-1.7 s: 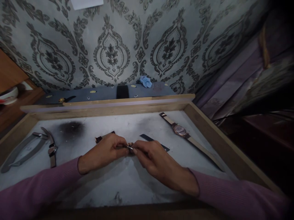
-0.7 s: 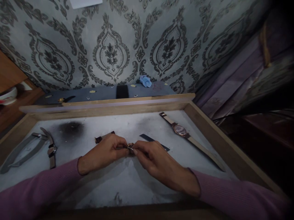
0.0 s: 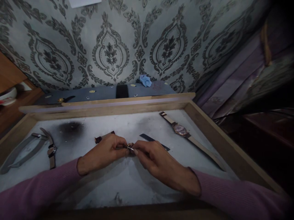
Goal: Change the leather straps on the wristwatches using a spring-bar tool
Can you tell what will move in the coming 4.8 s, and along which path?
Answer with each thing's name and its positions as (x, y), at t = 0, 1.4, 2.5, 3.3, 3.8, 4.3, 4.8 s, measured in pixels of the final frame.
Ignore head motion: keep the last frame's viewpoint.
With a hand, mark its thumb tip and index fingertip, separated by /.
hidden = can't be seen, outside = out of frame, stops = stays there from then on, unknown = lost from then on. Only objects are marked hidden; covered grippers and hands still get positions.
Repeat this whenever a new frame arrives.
thin metal spring-bar tool: (132, 149) (134, 150) (137, 151) (139, 152) (137, 151) (133, 150) hidden
right hand: (136, 150)/(140, 161) (136, 150)/(137, 158) (137, 151)/(140, 160) (137, 152)/(140, 162) (137, 151)/(140, 163) (141, 153)/(134, 159) (145, 156)/(134, 157)

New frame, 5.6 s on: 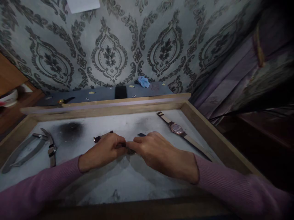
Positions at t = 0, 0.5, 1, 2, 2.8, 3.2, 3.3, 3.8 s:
round metal watch case: (130, 150) (132, 148) (132, 145) (133, 143) (133, 142) (133, 141) (132, 140) (131, 143)
dark leather strap piece: (119, 146) (119, 146) (118, 143) (115, 142) (116, 141) (116, 140) (116, 140) (116, 142)
thin metal spring-bar tool: hidden (142, 131) (137, 137) (138, 136) hidden hidden hidden hidden
left hand: (127, 150)/(124, 157) (131, 150)/(127, 156) (131, 147)/(132, 152) (131, 144)/(128, 148) (129, 143)/(129, 149) (128, 143)/(128, 149) (128, 142)/(127, 149) (127, 145)/(126, 151)
right hand: (142, 146)/(133, 151) (141, 137)/(134, 138) (127, 145)/(131, 150) (128, 141)/(128, 147) (129, 139)/(129, 147) (129, 139)/(129, 144) (129, 138)/(129, 144) (128, 143)/(128, 148)

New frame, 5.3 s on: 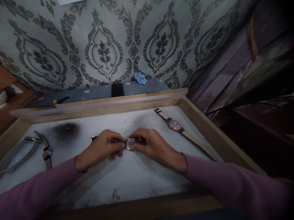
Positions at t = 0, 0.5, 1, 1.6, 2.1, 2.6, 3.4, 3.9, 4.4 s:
round metal watch case: (131, 144) (131, 144) (131, 144) (130, 140) (130, 145) (129, 146) (129, 140) stops
dark leather strap piece: (117, 142) hidden hidden (111, 148) stops
left hand: (127, 146)/(126, 151) (127, 146)/(126, 150) (127, 147)/(127, 152) (124, 138)/(123, 143) (125, 139)/(125, 145) (125, 140)/(125, 145) (123, 135)/(123, 141) (124, 137)/(124, 141) (124, 138)/(125, 142)
right hand: (130, 145)/(128, 144) (131, 145)/(129, 144) (131, 145)/(130, 146) (131, 140)/(130, 141) (131, 146)/(119, 142) (129, 147)/(117, 140) (127, 138)/(131, 138) (129, 138)/(133, 141) (130, 138)/(133, 140)

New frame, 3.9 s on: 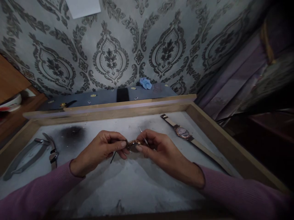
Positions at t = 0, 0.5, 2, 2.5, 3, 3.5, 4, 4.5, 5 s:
round metal watch case: (135, 146) (134, 145) (135, 144) (135, 143) (134, 145) (135, 143) (136, 142) (131, 144) (127, 142)
left hand: (129, 143)/(130, 148) (129, 145)/(130, 149) (128, 143)/(129, 149) (128, 144)/(129, 150) (128, 145)/(129, 150) (128, 140)/(128, 145) (127, 138)/(125, 138) (122, 136)/(120, 135) (120, 136)/(118, 136)
right hand: (135, 145)/(138, 148) (136, 145)/(139, 148) (138, 145)/(139, 147) (137, 145)/(139, 147) (135, 144)/(139, 147) (136, 144)/(139, 147) (135, 144)/(140, 145) (131, 144)/(136, 145) (127, 142)/(133, 145)

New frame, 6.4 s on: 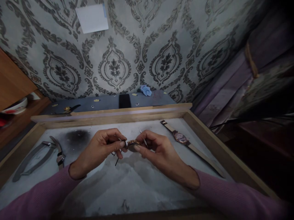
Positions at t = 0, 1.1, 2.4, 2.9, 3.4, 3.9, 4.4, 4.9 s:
left hand: (127, 143)/(126, 144) (127, 145)/(128, 148) (127, 144)/(127, 145) (127, 145)/(128, 147) (125, 141)/(124, 142) (126, 142)/(126, 144) (127, 144)/(128, 147) (126, 147)/(129, 150)

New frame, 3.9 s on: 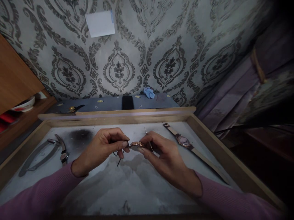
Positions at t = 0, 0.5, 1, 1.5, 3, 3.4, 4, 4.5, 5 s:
dark leather strap piece: (121, 158) (121, 158) (120, 159) (122, 156) (122, 159) (121, 159) (124, 152) (122, 156) (124, 154)
thin metal spring-bar tool: (150, 143) (150, 142) (148, 143) (148, 145) (149, 147) (145, 149) hidden hidden hidden
left hand: (130, 143)/(130, 145) (130, 145)/(132, 148) (130, 148)/(133, 150) (130, 145)/(132, 148) (132, 147)/(129, 149) (131, 147)/(131, 152) (132, 152)/(132, 154) (131, 150)/(132, 154) (130, 145)/(131, 146)

